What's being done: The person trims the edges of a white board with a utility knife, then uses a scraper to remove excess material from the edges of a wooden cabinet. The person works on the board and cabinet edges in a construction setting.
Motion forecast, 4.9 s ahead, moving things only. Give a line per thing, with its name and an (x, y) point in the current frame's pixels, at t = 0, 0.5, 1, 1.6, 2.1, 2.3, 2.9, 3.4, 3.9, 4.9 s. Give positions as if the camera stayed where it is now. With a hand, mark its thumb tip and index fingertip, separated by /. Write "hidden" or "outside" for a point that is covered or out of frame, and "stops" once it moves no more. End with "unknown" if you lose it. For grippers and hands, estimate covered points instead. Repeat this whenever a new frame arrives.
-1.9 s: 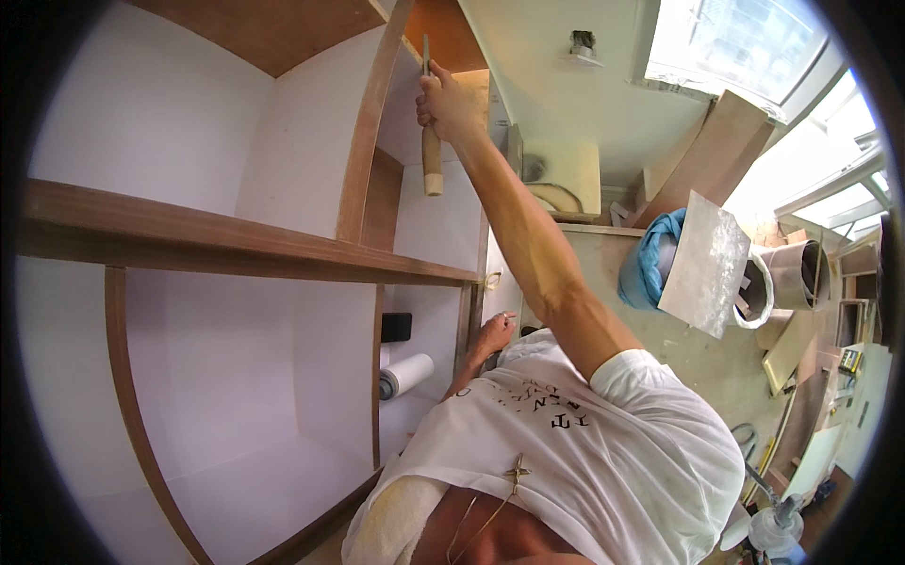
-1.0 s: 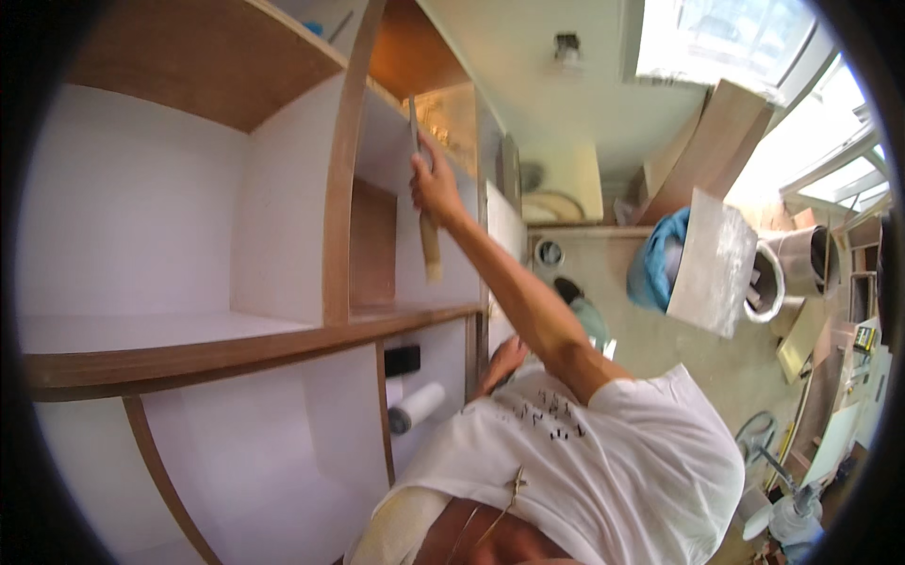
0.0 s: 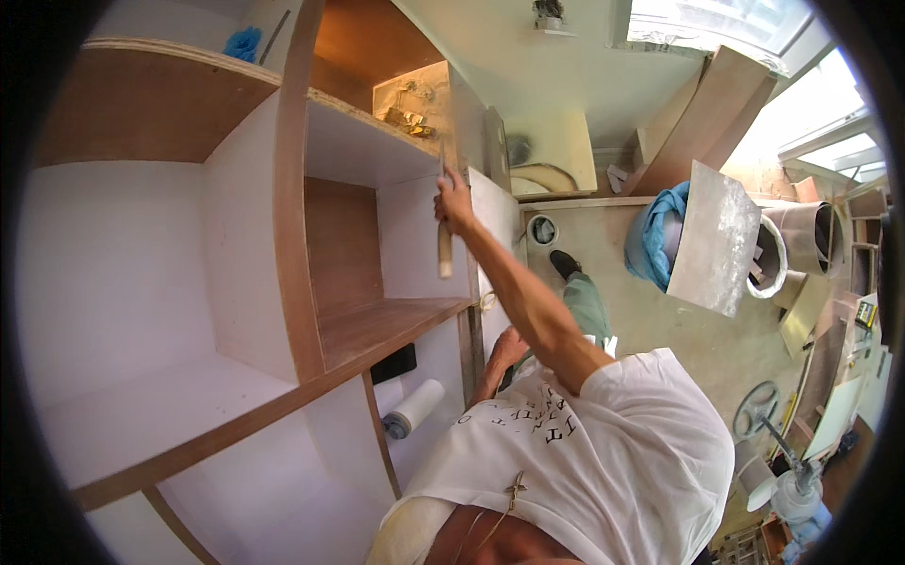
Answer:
metal file with wooden handle: (444, 206) (475, 214) (475, 190) (475, 188) (477, 187) (475, 184) (479, 188) (491, 189) (605, 267) (670, 429)
left hand: (532, 335)/(530, 325) (527, 320)/(526, 311) (522, 312)/(522, 303) (517, 295)/(518, 287) (521, 290)/(521, 283) (523, 282)/(523, 276) (522, 283)/(521, 277) (525, 285)/(526, 279) (534, 320)/(539, 310) (666, 385)/(668, 378)
right hand: (437, 179)/(441, 165) (469, 190)/(477, 176) (463, 172)/(464, 172) (463, 175)/(465, 176) (462, 172)/(463, 170) (459, 172)/(460, 170) (465, 168)/(470, 174) (473, 171)/(487, 169) (598, 269)/(599, 272) (671, 424)/(670, 422)

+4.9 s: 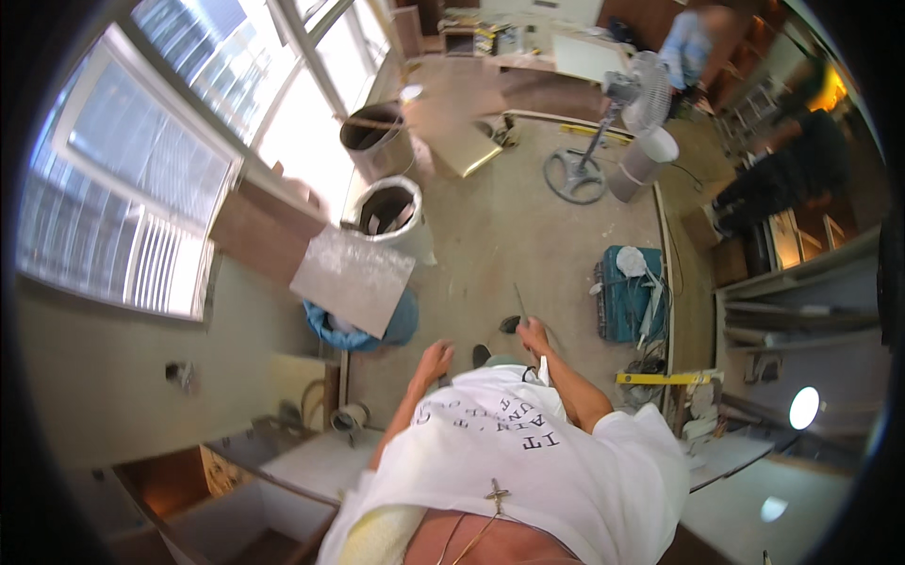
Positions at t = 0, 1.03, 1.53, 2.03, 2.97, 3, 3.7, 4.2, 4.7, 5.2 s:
metal file with wooden handle: (527, 323) (435, 202) (468, 166) (490, 123) (440, 135) (441, 138) (466, 351) (521, 430) (533, 467) (520, 471)
black smartphone: outside outside outside outside outside outside outside outside outside (377, 561)
left hand: (451, 350)/(451, 343) (449, 206)/(448, 212) (479, 172)/(477, 181) (502, 125)/(502, 133) (459, 133)/(455, 142) (460, 134)/(456, 143) (466, 330)/(473, 331) (510, 420)/(510, 423) (520, 466)/(523, 463) (507, 467)/(508, 465)
right hand: (517, 326)/(522, 323) (556, 308)/(557, 301) (564, 144)/(555, 148) outside outside outside (454, 340)/(444, 356) (406, 503)/(385, 507) outside/(365, 562) outside

